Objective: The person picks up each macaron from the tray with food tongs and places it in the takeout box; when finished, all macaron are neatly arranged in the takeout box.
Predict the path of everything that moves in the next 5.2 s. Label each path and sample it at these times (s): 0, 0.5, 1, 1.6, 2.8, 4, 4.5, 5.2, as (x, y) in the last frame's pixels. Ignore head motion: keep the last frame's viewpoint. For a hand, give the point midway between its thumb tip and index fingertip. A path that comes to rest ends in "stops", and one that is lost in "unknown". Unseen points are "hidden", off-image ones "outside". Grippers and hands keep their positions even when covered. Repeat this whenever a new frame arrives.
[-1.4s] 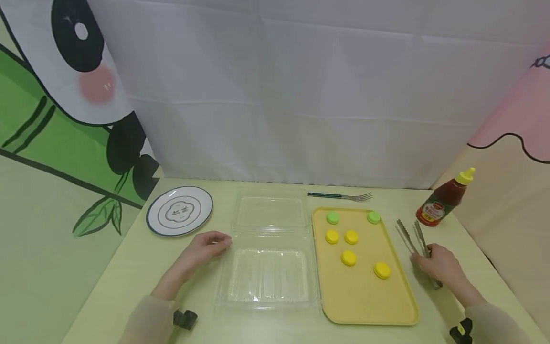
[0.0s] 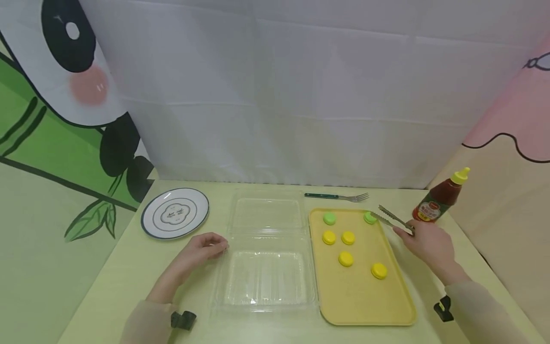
metal food tongs: (399, 224) (394, 227) (394, 227) (394, 228) (387, 223) (344, 220) (325, 226) (298, 240)
green macaron: (370, 218) (370, 218) (370, 217) (370, 217) (365, 212) (321, 212) (301, 219) (272, 235)
right hand: (391, 231) (387, 235) (385, 236) (385, 236) (379, 230) (342, 228) (324, 234) (298, 247)

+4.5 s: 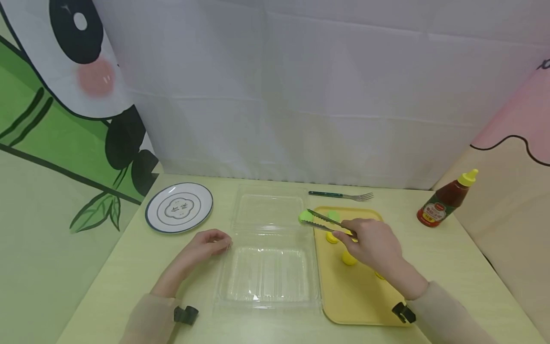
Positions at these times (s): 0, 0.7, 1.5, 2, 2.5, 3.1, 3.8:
metal food tongs: (330, 225) (302, 237) (280, 249) (274, 254) stops
green macaron: (306, 217) (277, 231) (254, 246) (248, 253) stops
right hand: (328, 232) (302, 245) (278, 251) (272, 257) stops

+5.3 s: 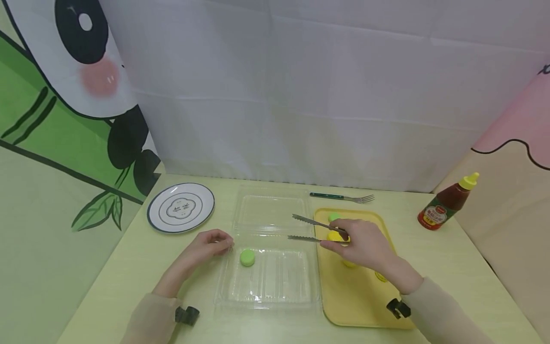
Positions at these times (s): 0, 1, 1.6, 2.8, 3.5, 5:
metal food tongs: (318, 231) (375, 236) (405, 259) (416, 281) (415, 282) (393, 251)
yellow macaron: (381, 276) (381, 276) (381, 276) (381, 276) (386, 270) (366, 241)
right hand: (317, 238) (372, 242) (401, 265) (411, 287) (411, 287) (390, 256)

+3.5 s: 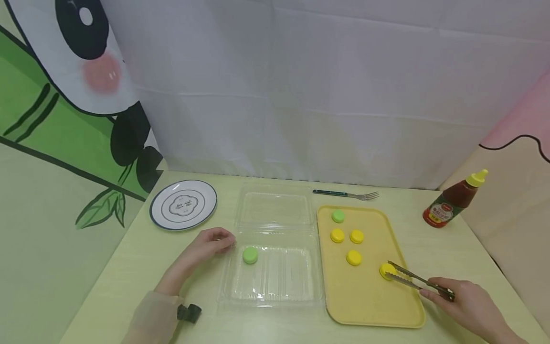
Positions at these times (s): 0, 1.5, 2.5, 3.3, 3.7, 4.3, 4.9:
metal food tongs: (418, 281) (396, 250) (361, 228) (327, 227) (309, 235) (290, 251) (280, 263)
yellow macaron: (388, 270) (368, 241) (336, 223) (301, 225) (285, 234) (265, 253) (253, 268)
right hand: (413, 286) (392, 256) (358, 235) (325, 236) (309, 241) (290, 256) (283, 268)

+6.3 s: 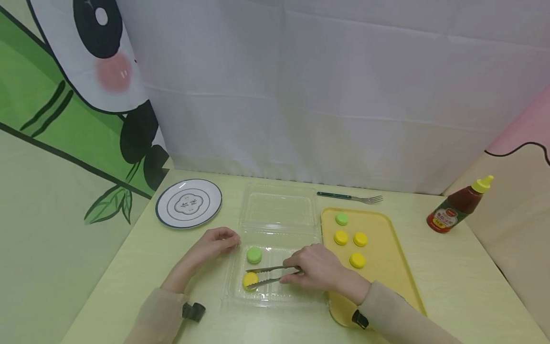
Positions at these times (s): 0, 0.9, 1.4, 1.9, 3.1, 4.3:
metal food tongs: (276, 273) (278, 270) (292, 250) (328, 226) (374, 235) (382, 248)
right hand: (278, 277) (275, 272) (292, 254) (327, 235) (371, 241) (378, 254)

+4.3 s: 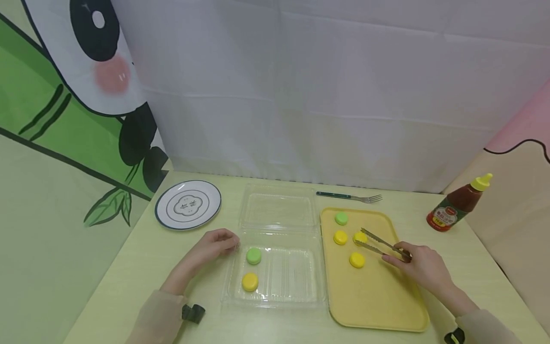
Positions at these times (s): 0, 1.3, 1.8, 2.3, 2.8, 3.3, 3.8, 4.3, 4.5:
metal food tongs: (383, 247) (384, 248) (384, 248) (386, 246) (387, 241) (379, 238) (367, 234) (350, 233) (345, 235)
yellow macaron: (360, 238) (360, 238) (360, 237) (361, 237) (362, 233) (352, 229) (340, 227) (323, 229) (318, 231)
right hand: (379, 253) (379, 254) (379, 253) (380, 251) (382, 247) (374, 243) (363, 241) (348, 243) (344, 246)

